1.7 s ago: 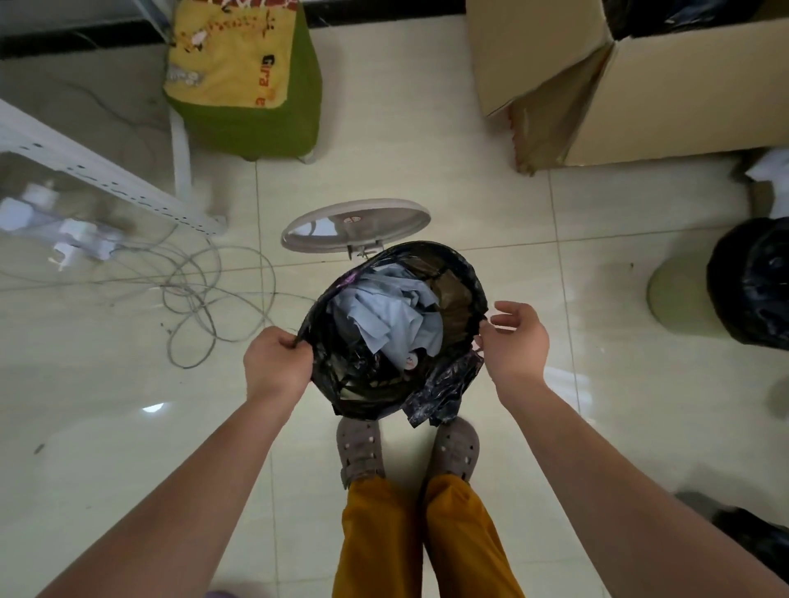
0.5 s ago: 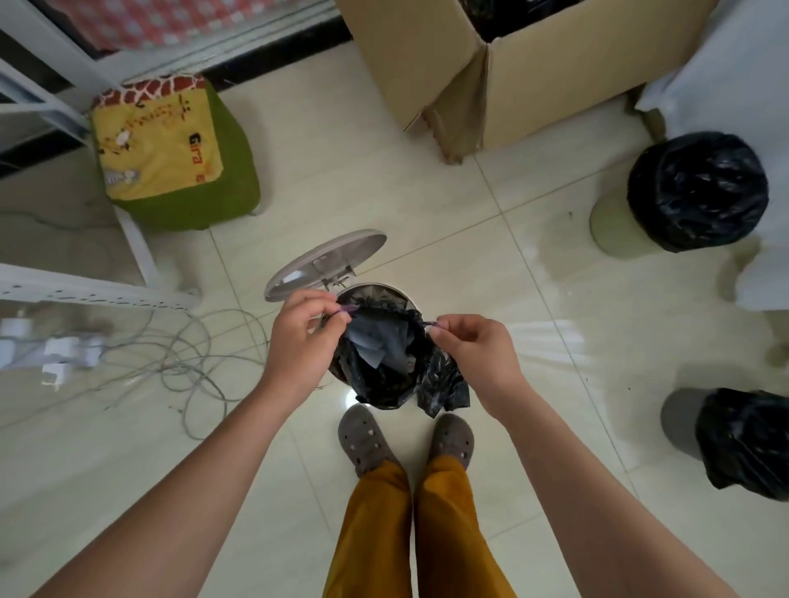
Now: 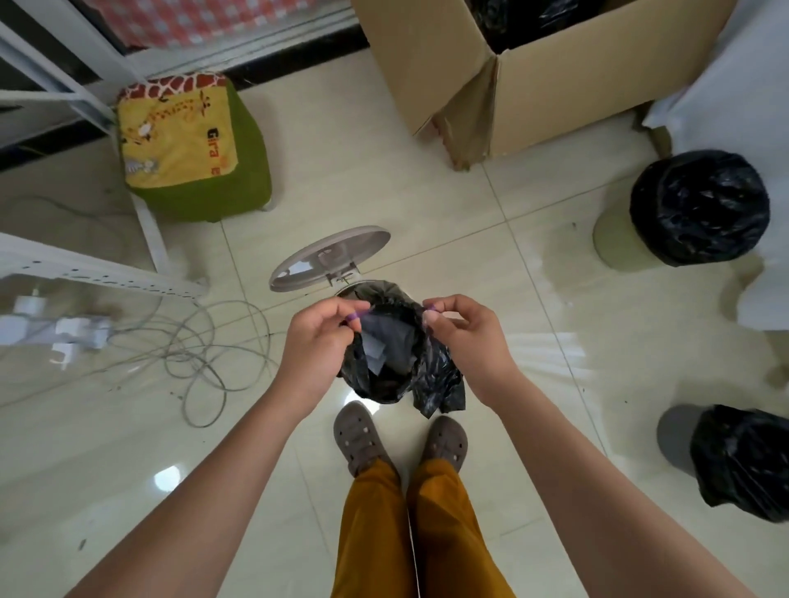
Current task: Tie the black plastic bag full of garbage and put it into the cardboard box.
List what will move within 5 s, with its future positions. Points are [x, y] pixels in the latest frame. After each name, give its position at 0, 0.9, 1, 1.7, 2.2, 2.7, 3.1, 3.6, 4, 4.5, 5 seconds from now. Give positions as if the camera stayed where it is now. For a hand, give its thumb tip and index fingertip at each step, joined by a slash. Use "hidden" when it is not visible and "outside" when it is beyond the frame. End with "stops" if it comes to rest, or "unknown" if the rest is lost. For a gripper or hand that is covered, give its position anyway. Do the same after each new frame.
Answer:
full black garbage bag with purple drawstring: [385, 345] [392, 343] [394, 343] [381, 330] [379, 335] [375, 337] [376, 338] [374, 335] [372, 333] [381, 336] [381, 339]
left hand: [344, 333]/[357, 328] [386, 310]/[394, 296] [385, 305]/[389, 310] [434, 318]/[434, 295] [410, 285]/[404, 317] [389, 299]/[388, 300] [385, 312]/[393, 304] [390, 301]/[388, 297] [335, 328]/[336, 337] [382, 282]/[393, 304] [403, 315]/[404, 315]
right hand: [428, 313]/[428, 320] [449, 293]/[447, 300] [451, 291]/[449, 299] [429, 280]/[428, 285] [418, 292]/[411, 288] [402, 328]/[401, 330] [400, 299]/[384, 300] [393, 291]/[387, 298] [444, 323]/[436, 330] [441, 300]/[430, 305] [437, 297]/[426, 303]

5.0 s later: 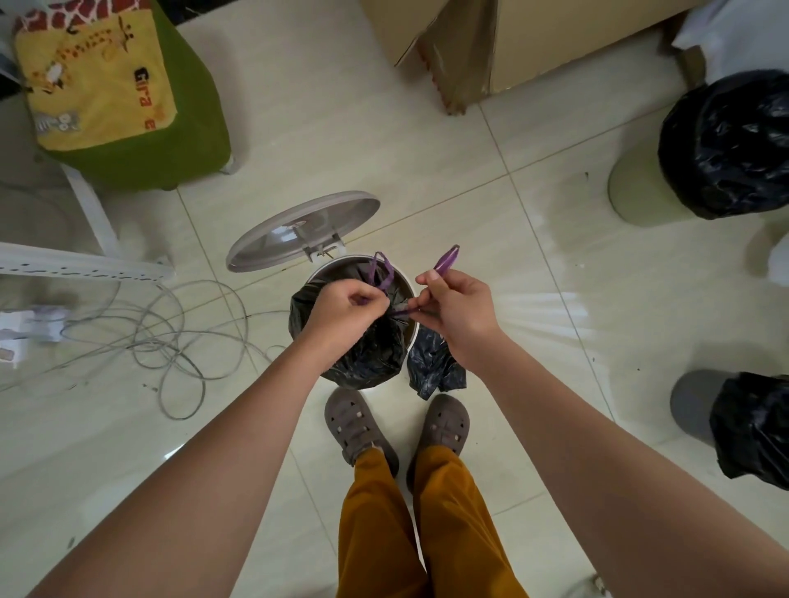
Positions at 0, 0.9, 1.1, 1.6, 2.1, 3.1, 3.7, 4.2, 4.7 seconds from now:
left hand: [388, 299]/[389, 299] [379, 309]/[385, 304] [381, 307]/[387, 301] [368, 325]/[366, 305] [365, 317]/[365, 301] [368, 322]/[359, 327] [338, 336]/[308, 285] [347, 345]/[316, 283] [343, 344]/[331, 296]
right hand: [430, 275]/[416, 284] [412, 319]/[405, 318] [387, 310]/[390, 302] [378, 317]/[380, 305] [391, 318]/[374, 302] [416, 318]/[403, 313] [399, 323]/[427, 273] [368, 360]/[412, 300] [374, 364]/[397, 311]

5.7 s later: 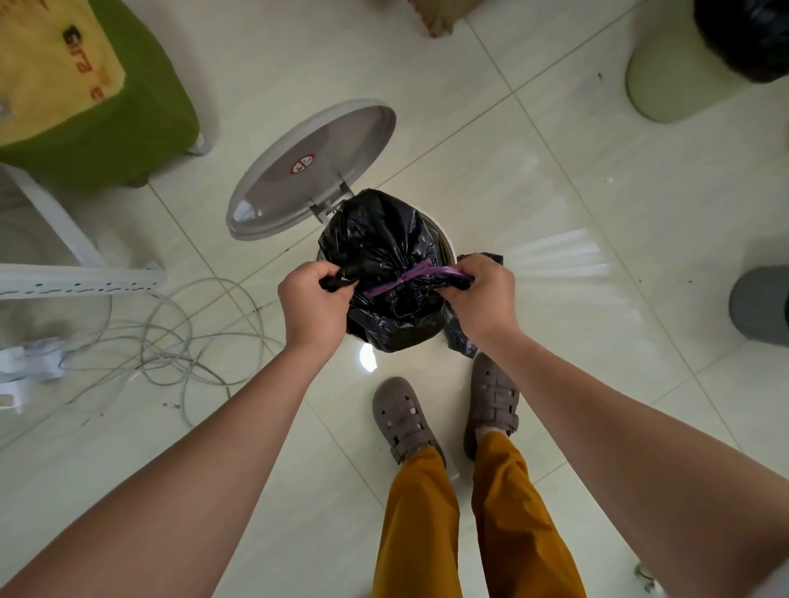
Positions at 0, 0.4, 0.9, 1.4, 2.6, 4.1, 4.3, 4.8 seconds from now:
full black garbage bag with purple drawstring: [388, 271] [394, 268] [415, 245] [525, 171] outside outside outside outside
left hand: [355, 279]/[353, 282] [352, 268]/[343, 262] [367, 201]/[357, 180] [606, 12]/[601, 4] unknown
right hand: [443, 287]/[446, 284] [463, 278]/[467, 271] [537, 232]/[574, 227] outside unknown

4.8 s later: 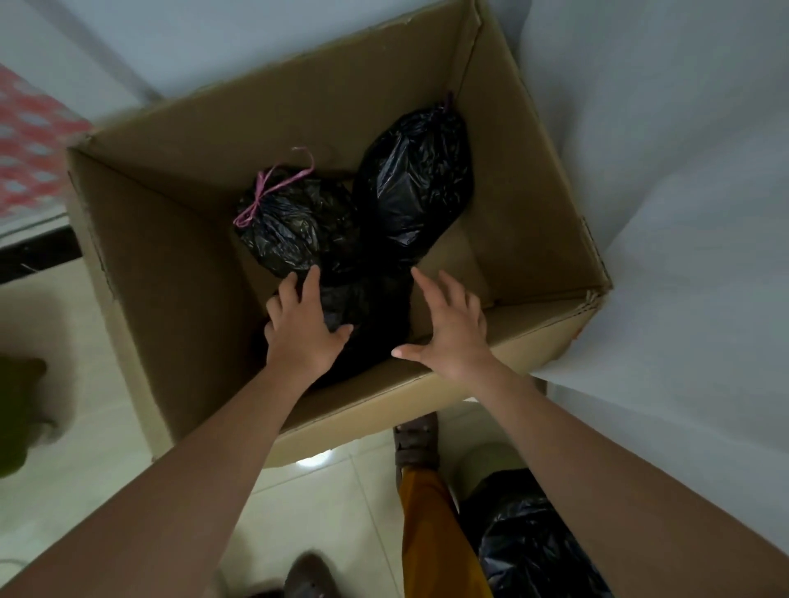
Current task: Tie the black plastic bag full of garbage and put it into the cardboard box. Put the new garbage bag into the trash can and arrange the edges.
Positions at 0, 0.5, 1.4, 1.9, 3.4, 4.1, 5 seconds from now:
left hand: [349, 321]/[313, 263] [257, 493]/[219, 418] outside outside outside outside outside
right hand: [392, 348]/[414, 266] [308, 502]/[318, 420] outside outside outside outside outside

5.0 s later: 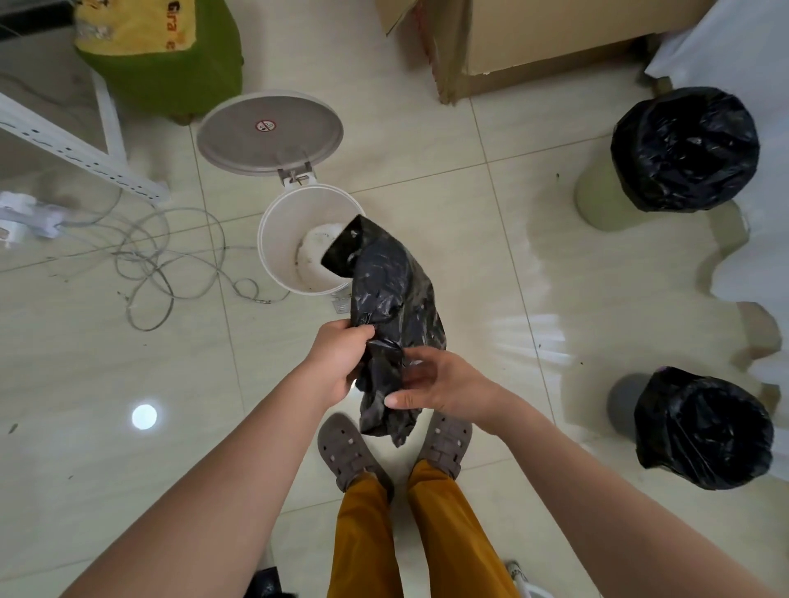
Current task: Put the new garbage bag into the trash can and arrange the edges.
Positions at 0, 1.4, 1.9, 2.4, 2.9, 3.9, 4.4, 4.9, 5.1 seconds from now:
new empty black garbage bag: [392, 323] [416, 342] [413, 325] [400, 320] [393, 318] [329, 230] [322, 194] [340, 215] [340, 227]
left hand: [372, 329]/[382, 330] [402, 338]/[382, 312] [342, 334]/[347, 322] [331, 335]/[335, 319] [301, 325]/[295, 313] [193, 209]/[201, 201] [164, 130]/[157, 116] [193, 162]/[192, 150] [211, 187]/[209, 178]
right hand: [383, 403]/[384, 363] [442, 356]/[444, 338] [480, 344]/[466, 325] [463, 335]/[462, 324] [450, 331]/[464, 301] [346, 204]/[343, 200] [312, 136]/[317, 140] [343, 191]/[340, 181] [349, 209]/[346, 201]

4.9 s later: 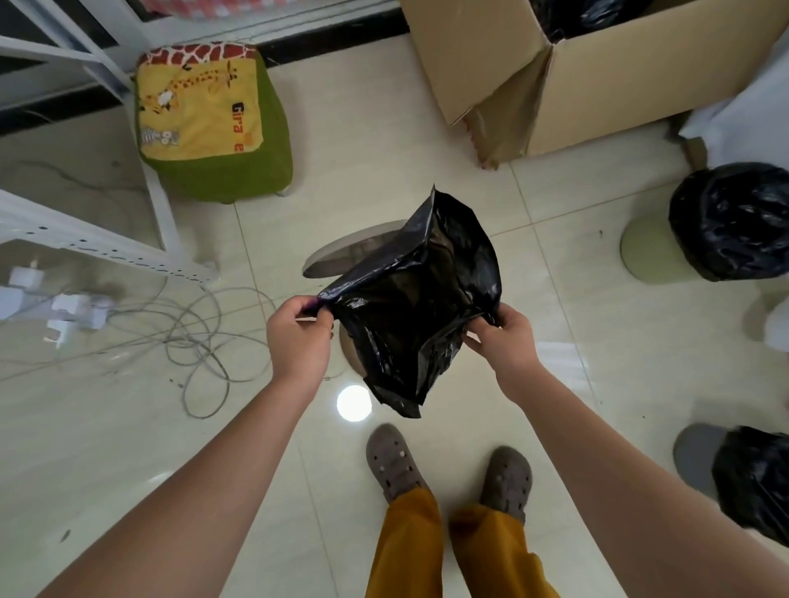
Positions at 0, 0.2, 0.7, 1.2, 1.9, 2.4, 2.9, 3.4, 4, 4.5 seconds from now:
new empty black garbage bag: [414, 302] [419, 313] [433, 313] [430, 328] [441, 305] [429, 305] [385, 312] [342, 319] [410, 297] [432, 299]
left hand: [323, 307]/[328, 300] [336, 325]/[336, 318] [348, 334]/[365, 329] [354, 287]/[361, 293] [402, 304]/[381, 313] [376, 347]/[377, 341] [326, 355]/[329, 352] [282, 364]/[292, 350] [364, 333]/[374, 335] [335, 322]/[350, 318]
right hand: [468, 319]/[463, 309] [472, 335]/[469, 327] [474, 318]/[494, 221] [495, 348]/[480, 338] [495, 323]/[504, 288] [470, 330]/[467, 306] [415, 332]/[423, 312] [377, 342]/[375, 326] [466, 328]/[460, 313] [475, 319]/[474, 303]

